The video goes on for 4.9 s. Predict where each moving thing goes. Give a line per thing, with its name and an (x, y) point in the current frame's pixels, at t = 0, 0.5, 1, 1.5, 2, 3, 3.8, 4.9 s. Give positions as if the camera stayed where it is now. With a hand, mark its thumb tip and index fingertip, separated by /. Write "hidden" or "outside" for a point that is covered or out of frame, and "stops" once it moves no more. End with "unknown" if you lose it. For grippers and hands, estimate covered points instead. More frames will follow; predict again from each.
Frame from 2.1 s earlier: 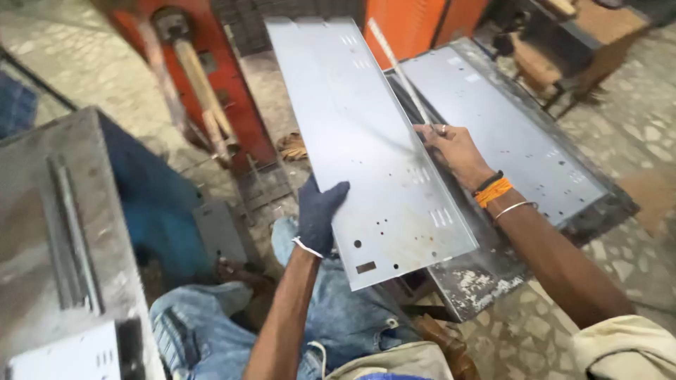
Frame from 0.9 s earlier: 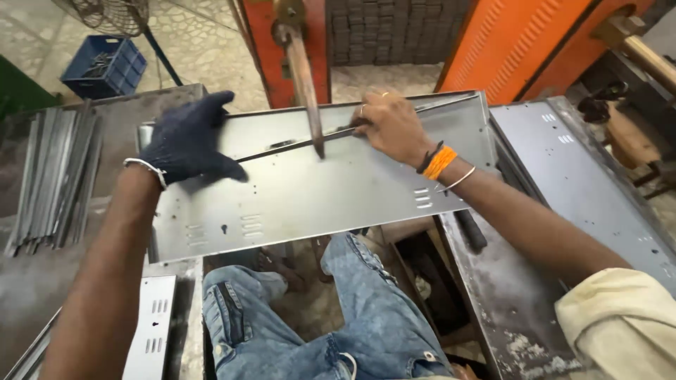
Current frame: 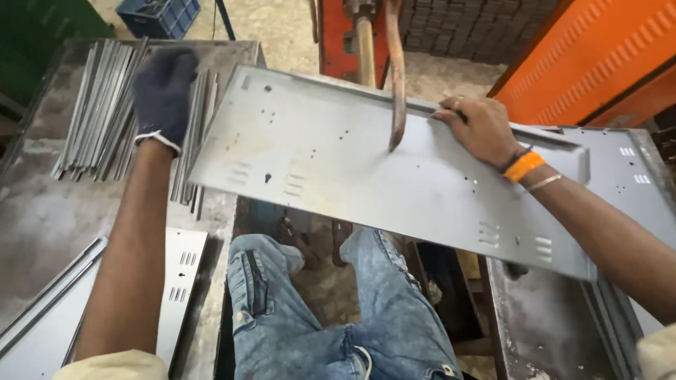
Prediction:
grey sheet metal panel with vents: (391, 169) (387, 166) (384, 163) (391, 163) (388, 179) (391, 190) stops
long shiny metal bar: (444, 109) (437, 106) (430, 104) (432, 102) (412, 101) (416, 118) stops
thin grey metal channel strip: hidden (194, 131) (201, 128) (194, 97) (255, 154) (397, 125) stops
left hand: (189, 60)/(191, 58) (205, 199)/(199, 201) (228, 198)/(220, 198) (195, 177)/(201, 179) (89, 189)/(94, 183) (254, 103)/(265, 91) (256, 132)/(279, 106) (273, 117)/(279, 106)
right hand: (436, 114)/(441, 109) (442, 112)/(450, 105) (435, 111)/(442, 104) (440, 107)/(442, 106) (427, 95)/(426, 93) (434, 121)/(428, 110) (440, 120)/(433, 108) (433, 121)/(428, 108)

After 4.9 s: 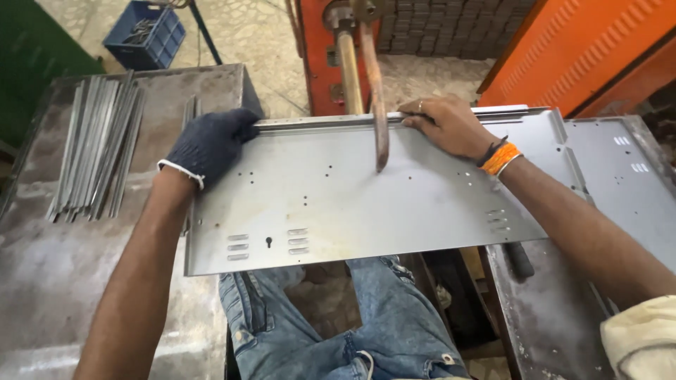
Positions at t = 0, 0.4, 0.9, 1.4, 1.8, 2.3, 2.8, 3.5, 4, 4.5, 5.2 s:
grey sheet metal panel with vents: (375, 190) (385, 194) (390, 225) (418, 221) (450, 224) (478, 218) (516, 218) (370, 231) (336, 244) (338, 243) (257, 264)
long shiny metal bar: (391, 117) (393, 114) (387, 142) (408, 141) (439, 149) (465, 146) (500, 147) (370, 145) (332, 151) (337, 156) (257, 167)
thin grey metal channel strip: (380, 126) (400, 122) (401, 152) (430, 148) (463, 154) (491, 151) (524, 150) (379, 157) (351, 165) (351, 167) (273, 182)
left hand: (252, 131)/(257, 120) (241, 135)/(250, 122) (239, 164)/(245, 152) (267, 154)/(272, 140) (299, 163)/(310, 149) (330, 145)/(322, 144) (358, 126)/(361, 134) (222, 171)/(209, 161) (335, 159)/(330, 148) (363, 166)/(331, 171) (286, 179)/(249, 185)
right hand: (408, 119)/(402, 107) (443, 113)/(456, 116) (443, 143)/(452, 141) (430, 150)/(443, 141) (455, 155)/(469, 143) (473, 150)/(490, 141) (512, 146)/(524, 133) (436, 144)/(443, 139) (392, 155)/(407, 153) (397, 157)/(411, 156) (423, 156)/(420, 154)

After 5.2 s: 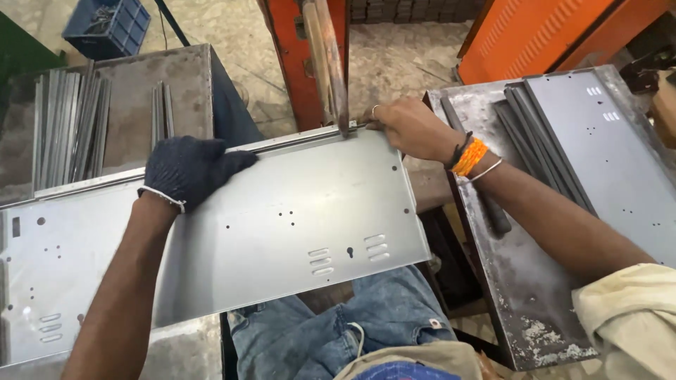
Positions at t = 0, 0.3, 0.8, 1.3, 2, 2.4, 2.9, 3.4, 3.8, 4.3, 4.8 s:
grey sheet metal panel with vents: (211, 243) (217, 248) (289, 290) (277, 288) (186, 327) outside (134, 322) stops
grey sheet metal panel with vents: (610, 164) (610, 164) (610, 164) (610, 164) (610, 164) (610, 164) (610, 164) (633, 159) (625, 173) (631, 173) (560, 196)
long shiny metal bar: (222, 152) (222, 157) (293, 209) (290, 213) (387, 190) (326, 209) (368, 211) (587, 190) (616, 221) (633, 204) (571, 148)
thin grey metal channel strip: (217, 159) (217, 165) (283, 215) (270, 224) (117, 341) outside (75, 338) stops
left hand: (253, 161)/(218, 171) (255, 165)/(224, 174) (307, 216)/(275, 219) (305, 225)/(282, 218) (158, 258)/(161, 264) (69, 375)/(55, 378) (350, 205)/(362, 207) (473, 208)/(476, 207) (488, 210)/(490, 213) (506, 221)/(504, 225) (491, 226)/(494, 205)
right hand: (391, 125)/(388, 123) (385, 123)/(376, 120) (396, 187)/(390, 166) (346, 213)/(347, 186) (427, 196)/(429, 191) (364, 215)/(368, 209) (386, 233)/(394, 218) (584, 187)/(584, 177) (560, 202)/(581, 198) (593, 179)/(597, 172) (566, 172)/(555, 174)

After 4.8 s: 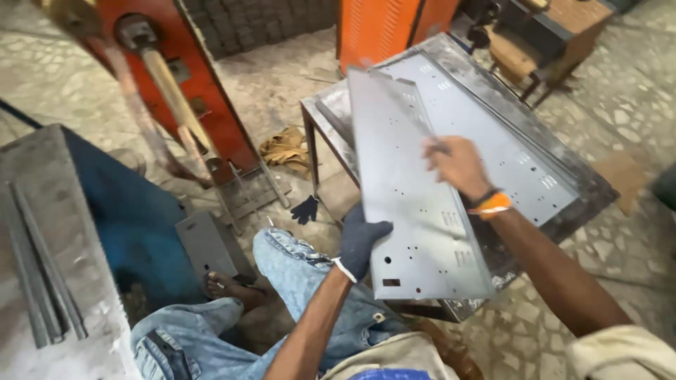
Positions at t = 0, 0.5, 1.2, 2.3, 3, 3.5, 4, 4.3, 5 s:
grey sheet metal panel with vents: (412, 190) (243, 216) (105, 252) (169, 213) (155, 204) (157, 206) (168, 203) (167, 203) (189, 214)
long shiny metal bar: (428, 132) (343, 92) (354, 112) (199, 122) (205, 112) (200, 115) (206, 116) (205, 118) (196, 124)
thin grey metal channel strip: hidden hidden hidden hidden outside (6, 280) (1, 307) outside (159, 167)
left hand: (389, 225)/(388, 203) (252, 278)/(246, 241) (67, 268)/(22, 242) outside (24, 293)/(18, 292) (65, 355)/(56, 360) outside/(54, 375) outside (40, 239)/(15, 234)
right hand: (432, 153)/(425, 157) (329, 163)/(329, 145) (282, 121)/(292, 116) (195, 128)/(205, 114) (203, 120)/(204, 109) (198, 125)/(200, 112) (197, 123)/(215, 115) (191, 124)/(201, 117) (187, 124)/(198, 120)

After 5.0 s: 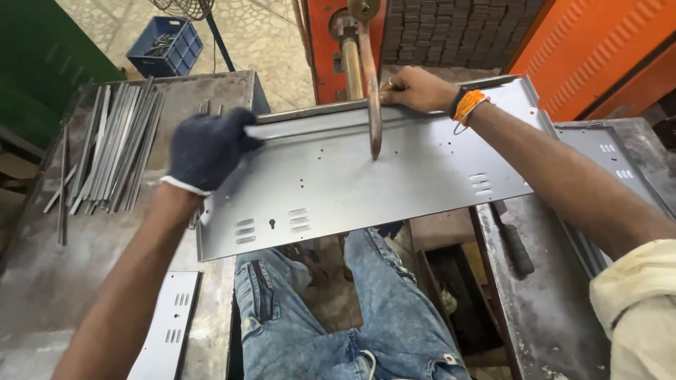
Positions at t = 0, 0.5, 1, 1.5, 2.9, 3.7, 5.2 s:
grey sheet metal panel with vents: (370, 169) (371, 174) (367, 174) (372, 174) (374, 172) (372, 175) (423, 221)
long shiny metal bar: (386, 100) (384, 104) (386, 103) (388, 104) (373, 104) (379, 104) (441, 146)
thin grey metal channel strip: (354, 122) (374, 112) (377, 111) (380, 112) (369, 113) (374, 113) (435, 152)
left hand: (262, 138)/(249, 126) (251, 128)/(248, 124) (260, 121)/(262, 112) (255, 125)/(254, 127) (241, 108)/(248, 97) (244, 125)/(249, 115) (296, 156)/(304, 143)
right hand: (381, 97)/(386, 98) (384, 113)/(385, 102) (385, 102)/(396, 108) (392, 103)/(395, 99) (386, 104)/(401, 108) (414, 106)/(422, 99) (448, 153)/(460, 148)

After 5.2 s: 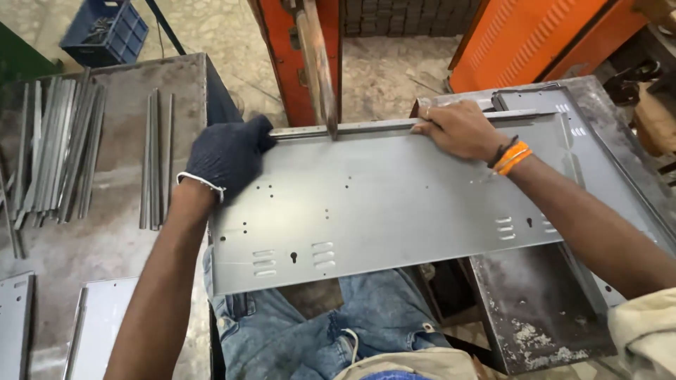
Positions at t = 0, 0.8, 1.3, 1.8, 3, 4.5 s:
grey sheet metal panel with vents: (396, 201) (454, 186) (473, 195) (342, 199) (275, 225) (246, 290)
long shiny metal bar: (407, 122) (452, 112) (472, 119) (343, 118) (298, 141) (272, 208)
thin grey metal channel strip: (401, 129) (453, 118) (472, 125) (343, 125) (288, 149) (261, 215)
left hand: (257, 147)/(263, 133) (311, 103)/(311, 110) (318, 120)/(323, 117) (200, 154)/(200, 153) (321, 146)/(304, 145) (282, 217)/(252, 223)
right hand: (415, 129)/(426, 123) (465, 120)/(488, 120) (474, 124)/(485, 110) (411, 115)/(416, 104) (371, 133)/(377, 129) (366, 177)/(363, 160)

